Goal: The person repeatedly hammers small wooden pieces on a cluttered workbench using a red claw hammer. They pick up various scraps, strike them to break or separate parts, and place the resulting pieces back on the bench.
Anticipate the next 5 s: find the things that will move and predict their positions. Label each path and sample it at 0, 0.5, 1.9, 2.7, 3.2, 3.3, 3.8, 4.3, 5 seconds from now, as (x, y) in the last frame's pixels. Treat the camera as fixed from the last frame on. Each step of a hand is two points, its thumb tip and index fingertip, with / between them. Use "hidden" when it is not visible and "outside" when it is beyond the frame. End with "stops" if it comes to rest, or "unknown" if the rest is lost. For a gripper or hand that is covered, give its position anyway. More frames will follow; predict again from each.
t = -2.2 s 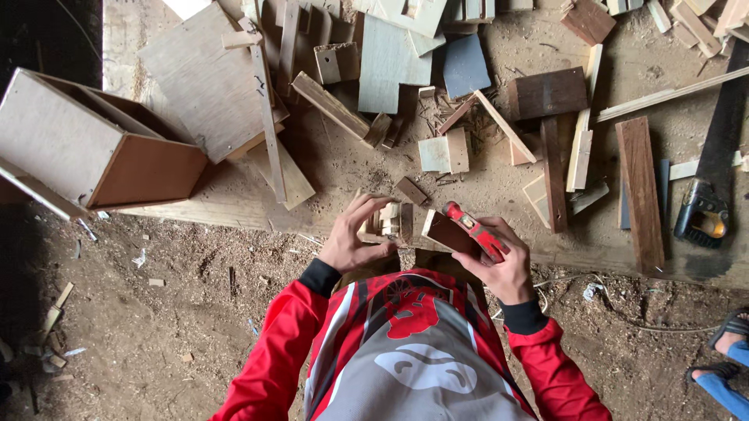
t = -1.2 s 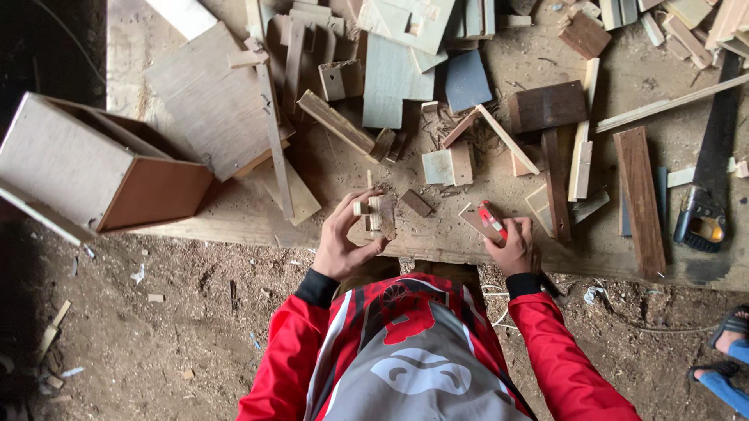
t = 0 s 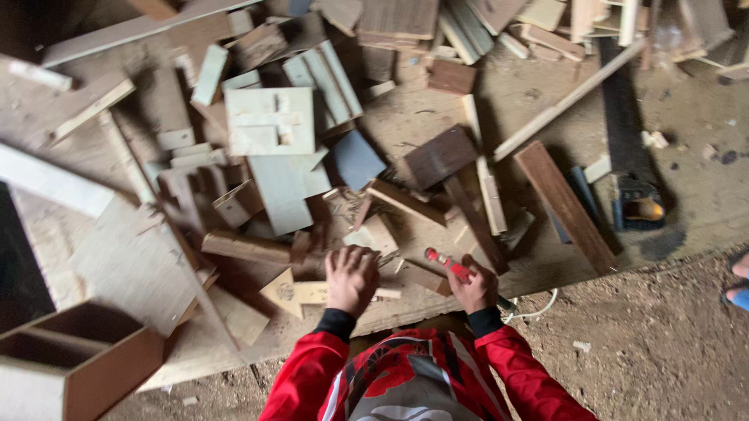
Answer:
red claw hammer: (456, 270) (476, 282) (543, 222) (493, 260) (430, 266) (427, 262) (415, 275) (402, 255) (395, 283)
long reddish-brown plank: (565, 207) (565, 207) (529, 191) (452, 242) (403, 246) (404, 239) (433, 236) stops
octagonal wooden board with attached strips: (197, 193) (197, 193) (197, 193) (197, 193) (197, 193) (197, 193) (197, 193) (197, 193) (137, 197)
thin tan plywood plank: (407, 203) (393, 182) (390, 126) stops
left hand: (373, 272)/(370, 254) (373, 207)/(369, 178) (380, 235)/(377, 215) (344, 325)/(331, 313) (276, 362)/(272, 358) (263, 369)/(262, 363) (243, 314)/(241, 311) (209, 252)/(186, 238) (158, 215)/(96, 203)
right hand: (451, 266)/(460, 266) (471, 273)/(477, 275) (536, 229)/(556, 211) (482, 270)/(481, 245) (428, 276)/(426, 249) (425, 267)/(422, 244) (412, 279)/(410, 266) (393, 260)/(400, 250) (388, 289)/(396, 279)

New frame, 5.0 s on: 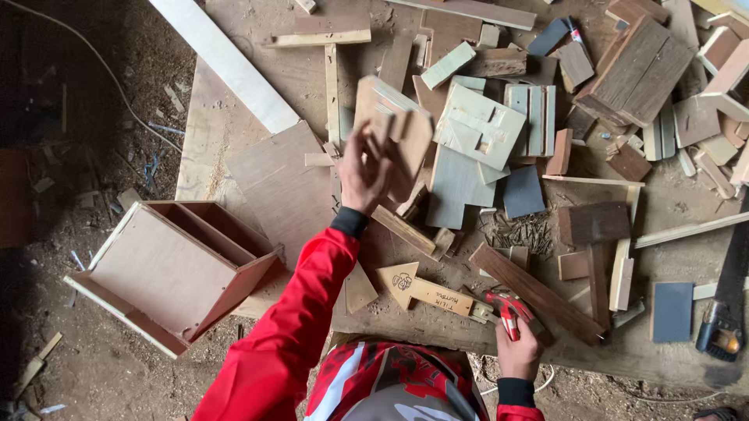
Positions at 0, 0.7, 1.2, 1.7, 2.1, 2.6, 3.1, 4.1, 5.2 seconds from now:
red claw hammer: (509, 318) (516, 306) (570, 347) (598, 375) (600, 352) (612, 374) (624, 381) (709, 377) (735, 391)
octagonal wooden board with attached strips: (392, 134) (407, 201) (513, 322) (495, 359) (523, 360) (539, 343) (562, 349) outside outside
left hand: (386, 157)/(364, 120) (401, 209)/(422, 195) (510, 321)/(500, 284) (525, 398)/(545, 376) (530, 420)/(518, 373) (497, 397)/(481, 355) (510, 404)/(516, 400) outside (543, 419)/outside
right hand: (501, 320)/(510, 315) (509, 311)/(513, 311) (541, 337)/(553, 319) (565, 366)/(564, 352) (586, 340)/(587, 334) (615, 358)/(607, 354) (627, 371)/(612, 363) (682, 404)/(653, 363) outside/(690, 370)

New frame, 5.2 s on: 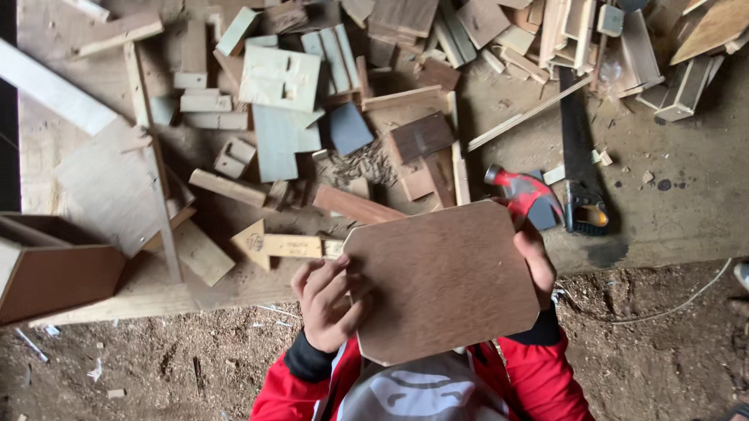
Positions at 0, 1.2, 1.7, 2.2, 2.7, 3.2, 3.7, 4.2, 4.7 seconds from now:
red claw hammer: (521, 199) (528, 213) (502, 191) (574, 183) (701, 94) (723, 67) (727, 88) (695, 158) (683, 194)
octagonal wooden board with attached strips: (442, 281) (463, 212) (455, 192) (506, 155) (513, 149) stops
L-shaped piece of brown wood and pale plywood: hidden hidden hidden hidden outside outside (659, 43) (681, 121) (641, 179)
left hand: (369, 296)/(368, 297) (442, 212)/(431, 200) (431, 210)/(427, 201) (519, 135)/(528, 125) (657, 33)/(651, 18) (613, 42)/(620, 18) (633, 62)/(618, 64) (669, 168)/(660, 146) (650, 210)/(606, 146)
right hand: (522, 230)/(491, 200) (522, 223)/(533, 208) (505, 208)/(514, 189) (570, 187)/(572, 181) (691, 90)/(689, 90) (715, 63)/(706, 67) (716, 91)/(714, 82) (679, 150)/(681, 129) (656, 199)/(661, 194)

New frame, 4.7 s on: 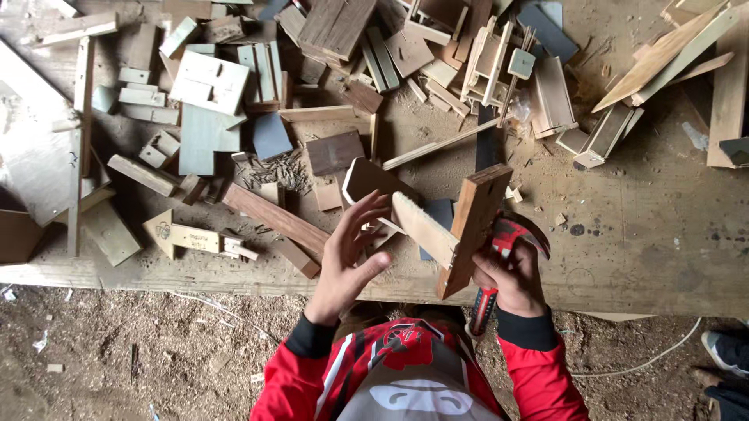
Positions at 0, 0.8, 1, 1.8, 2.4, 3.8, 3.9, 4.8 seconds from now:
red claw hammer: (503, 251) (468, 276) (469, 282) (469, 271) (519, 187) (427, 152) (417, 150) (438, 148)
L-shaped piece of brown wood and pale plywood: (462, 232) (421, 278) (412, 277) (431, 252) (483, 182) (444, 132) stops
left hand: (395, 257)/(374, 193) (388, 304)/(356, 256) (387, 310)/(351, 264) (430, 286)/(419, 233) (480, 189)/(476, 176) (378, 128)/(376, 122) (381, 120)/(380, 115) (382, 92)/(377, 75)
right hand: (478, 254)/(484, 249) (425, 308)/(439, 255) (426, 315)/(443, 258) (440, 283)/(451, 251) (519, 198)/(526, 193) (418, 159)/(418, 161) (410, 157)/(410, 159) (427, 154)/(424, 141)

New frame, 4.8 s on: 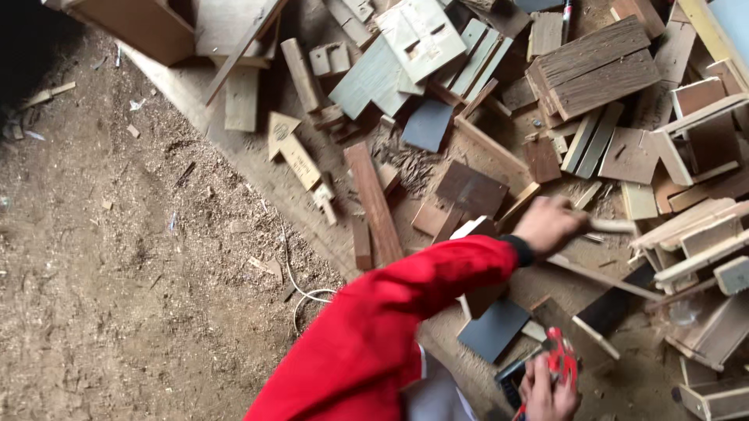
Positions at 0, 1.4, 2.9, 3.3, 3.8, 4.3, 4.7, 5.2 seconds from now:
red claw hammer: (558, 365) (314, 215) (272, 170) (279, 186) (300, 204) (347, 214) (350, 237) (425, 239)
arrow-shaped wooden sign: (298, 161) (298, 161) (285, 150) (287, 157) (301, 164) (318, 157) (308, 155) (308, 155)
small pale wooden slat: (606, 225) (230, 208) (194, 124) (199, 130) (179, 138) (147, 112) (211, 123) (276, 167)
left hand: (565, 225)/(582, 205) (245, 232)/(250, 187) (198, 139)/(205, 152) (202, 144)/(206, 157) (190, 158)/(196, 139) (150, 111)/(178, 144) (214, 134)/(221, 153) (275, 181)/(287, 169)
right hand: (540, 355)/(551, 335) (296, 215)/(296, 228) (258, 170)/(273, 150) (262, 177)/(282, 165) (282, 180)/(318, 181) (374, 180)/(372, 192) (358, 219)/(367, 221) (419, 228)/(419, 239)

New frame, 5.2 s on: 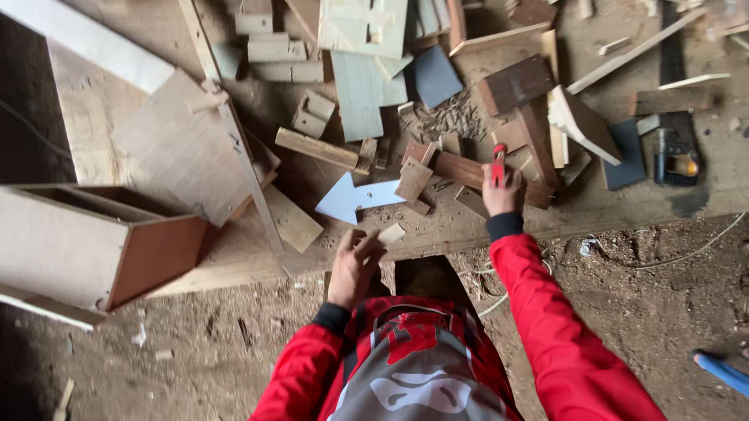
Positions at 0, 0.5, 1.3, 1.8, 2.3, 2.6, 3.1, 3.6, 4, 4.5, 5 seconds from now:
red claw hammer: (499, 170) (451, 123) (449, 237) (422, 287) (425, 298) (421, 295) (408, 313) (425, 365) (407, 318) (397, 314) (398, 310)
small pale wooden slat: (382, 240) (356, 241) (341, 240) (343, 272) (364, 265) (371, 263) (355, 277) (358, 262) (358, 267) (349, 273) (350, 274)
left hand: (383, 250)/(379, 232) (347, 250)/(349, 232) (338, 256)/(340, 255) (338, 266)/(340, 257) (358, 279)/(358, 256) (367, 272)/(370, 254) (377, 298)/(378, 291) (379, 275)/(382, 264) (382, 283)/(384, 270) (376, 281)/(377, 271) (377, 286)/(376, 275)
right hand: (486, 166)/(492, 174) (453, 125)/(455, 117) (434, 234)/(434, 227) (406, 285)/(409, 283) (410, 297)/(413, 295) (404, 297)/(409, 296) (397, 315)/(400, 300) (408, 376)/(407, 365) (404, 346)/(405, 339) (392, 338)/(396, 346) (393, 334)/(398, 343)

